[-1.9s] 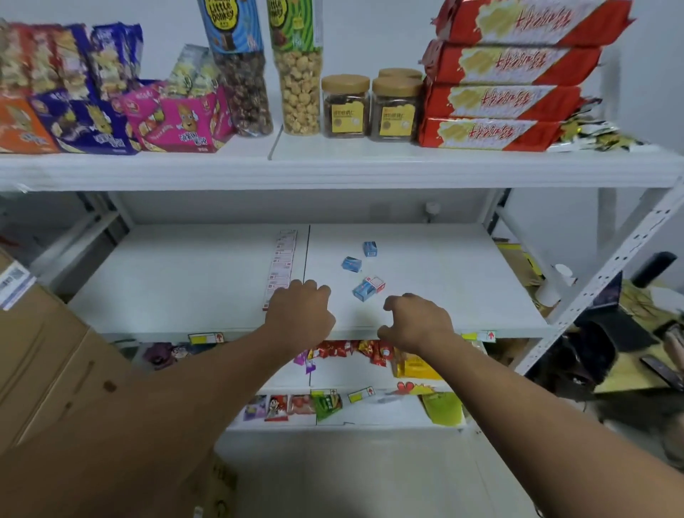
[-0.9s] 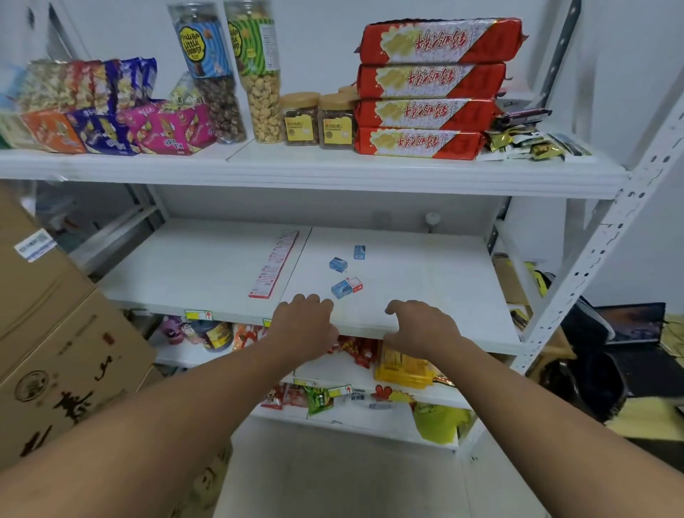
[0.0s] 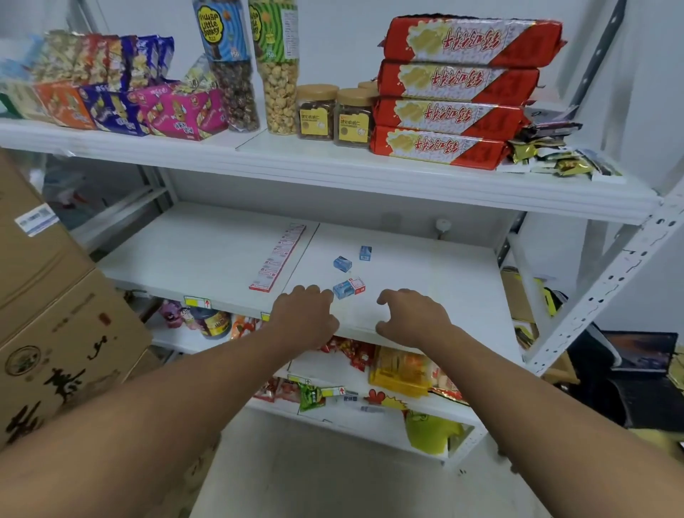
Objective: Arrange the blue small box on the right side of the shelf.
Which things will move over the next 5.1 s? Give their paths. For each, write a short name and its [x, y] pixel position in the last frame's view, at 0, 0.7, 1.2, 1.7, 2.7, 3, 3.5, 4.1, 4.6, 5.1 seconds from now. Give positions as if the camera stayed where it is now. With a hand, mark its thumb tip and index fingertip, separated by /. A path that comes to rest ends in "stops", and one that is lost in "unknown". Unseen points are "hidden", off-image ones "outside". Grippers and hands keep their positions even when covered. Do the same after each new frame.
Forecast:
small blue box: [343, 289] [343, 289] [343, 289] [343, 289] [330, 288] [327, 281] [312, 285] [309, 282] [308, 287] [303, 277]
small red and white box: [357, 285] [357, 285] [357, 285] [357, 285] [358, 290] [362, 288] [350, 293] [347, 282] [346, 293] [328, 299]
left hand: [330, 312]/[324, 297] [351, 304]/[342, 292] [335, 285]/[332, 276] [349, 293]/[338, 281] [332, 292]/[323, 284] [328, 284]/[320, 277] [311, 288]/[306, 279] [307, 286]/[304, 276] [308, 293]/[302, 282] [304, 282]/[300, 274]
right hand: [376, 322]/[378, 297] [387, 308]/[382, 287] [372, 298]/[370, 282] [371, 294]/[363, 274] [369, 284]/[350, 284] [366, 288]/[358, 282] [353, 298]/[347, 288] [347, 286]/[342, 274] [346, 301]/[339, 284] [326, 305]/[325, 297]

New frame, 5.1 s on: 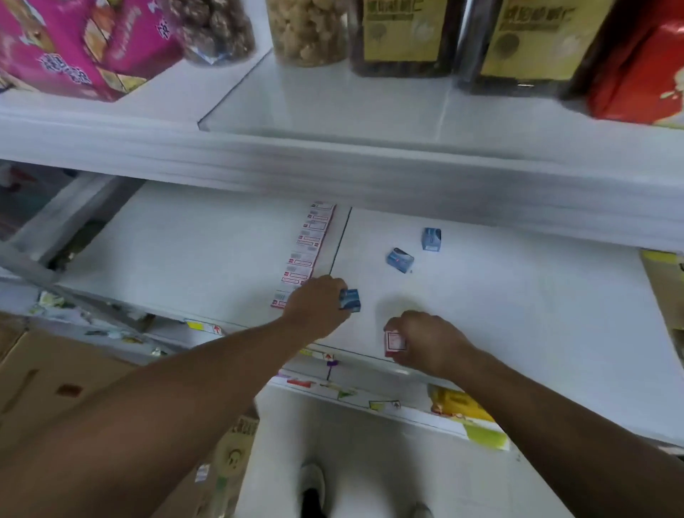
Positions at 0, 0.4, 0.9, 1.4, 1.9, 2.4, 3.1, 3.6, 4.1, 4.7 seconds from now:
small blue box: [349, 300] [356, 275] [353, 268] stops
small red and white box: [393, 342] [378, 342] [375, 329] [346, 298] [348, 294] [347, 295] [351, 280] stops
left hand: [351, 308]/[343, 292] [350, 281]/[354, 266] [345, 282]/[350, 249] [309, 321]/[315, 294] [321, 327]/[326, 310] [328, 282]/[340, 281] [332, 262]/[355, 268] [334, 271]/[329, 259] [318, 277]/[316, 262] [381, 381]/[371, 345]
right hand: [393, 354]/[388, 335] [373, 350]/[374, 335] [370, 340]/[372, 318] [347, 305]/[347, 289] [351, 297]/[363, 284] [370, 287]/[362, 285] [368, 265]/[355, 265] [362, 269]/[365, 276] [355, 289]/[367, 275] [434, 402]/[434, 353]

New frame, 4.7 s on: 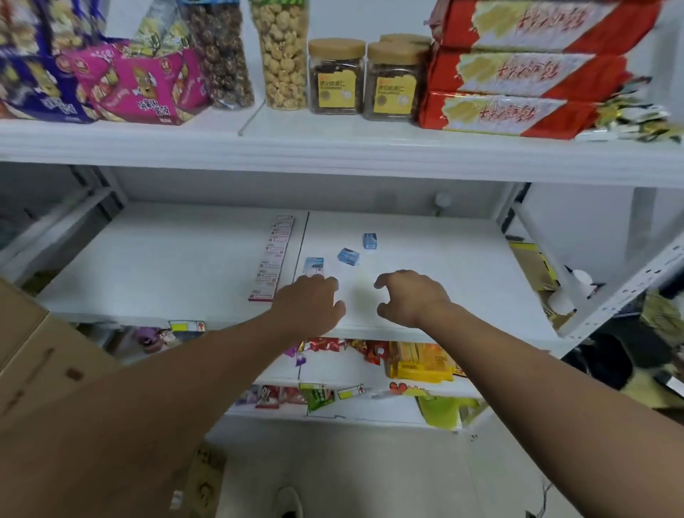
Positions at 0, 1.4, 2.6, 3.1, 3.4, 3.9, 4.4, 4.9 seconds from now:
small blue box: [348, 256] [348, 256] [348, 256] [354, 259] [355, 260] [357, 268] [354, 276] [348, 260]
left hand: [343, 298]/[334, 285] [360, 305]/[355, 289] [354, 278]/[352, 262] [345, 264]/[353, 245] [352, 261]/[350, 254] [356, 265]/[353, 263] [352, 276]/[351, 265] [350, 261]/[347, 252]
right hand: [378, 304]/[375, 279] [408, 321]/[403, 295] [422, 301]/[413, 290] [414, 294]/[407, 285] [408, 286]/[400, 278] [397, 259]/[381, 242] [378, 245]/[362, 241] [390, 251]/[381, 240]

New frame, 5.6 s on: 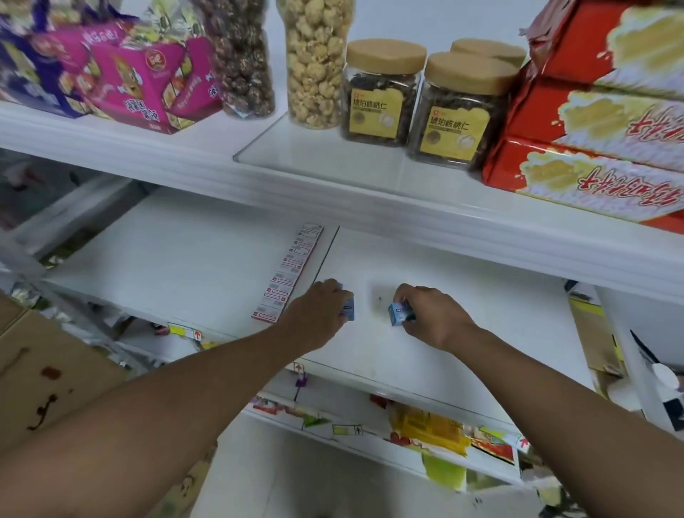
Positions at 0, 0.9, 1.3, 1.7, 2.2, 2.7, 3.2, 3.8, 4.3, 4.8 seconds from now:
small blue box: [348, 309] [340, 411] [281, 423] [239, 430] [267, 378] [287, 345] [305, 317] [315, 319] [313, 314] [313, 314]
small blue box: [400, 313] [417, 405] [366, 417] [329, 430] [336, 388] [343, 362] [336, 357] [328, 355] [304, 334] [304, 334]
left hand: [344, 313]/[342, 305] [336, 420]/[339, 384] [285, 430]/[292, 402] [243, 432]/[246, 419] [271, 381]/[266, 378] [286, 351]/[278, 352] [305, 321]/[315, 306] [316, 331]/[322, 311] [269, 353]/[282, 337] [272, 368]/[283, 347]
right hand: [415, 322]/[402, 307] [421, 420]/[411, 389] [375, 433]/[364, 398] [335, 444]/[332, 412] [341, 402]/[337, 374] [350, 372]/[346, 351] [340, 369]/[340, 353] [331, 365]/[332, 348] [303, 341]/[308, 324] [306, 341]/[316, 332]

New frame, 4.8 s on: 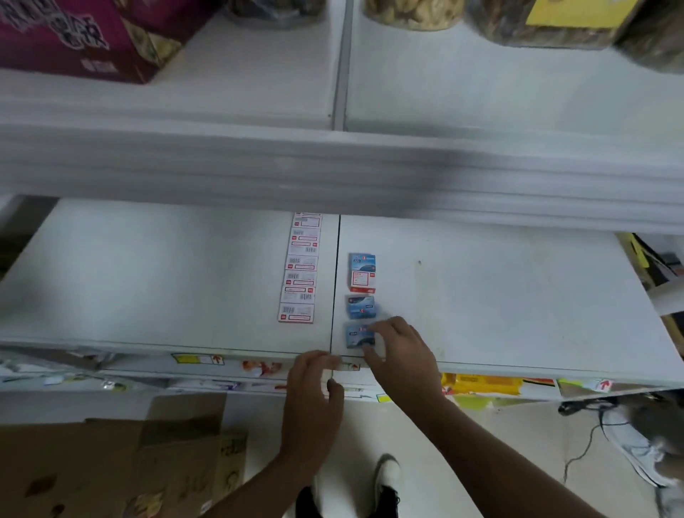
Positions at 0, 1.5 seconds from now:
small blue box: [361, 307] [364, 281]
small blue box: [359, 335] [363, 299]
left hand: [331, 384]/[340, 359] [347, 280]/[359, 277]
right hand: [364, 343]/[370, 327] [378, 284]/[369, 274]

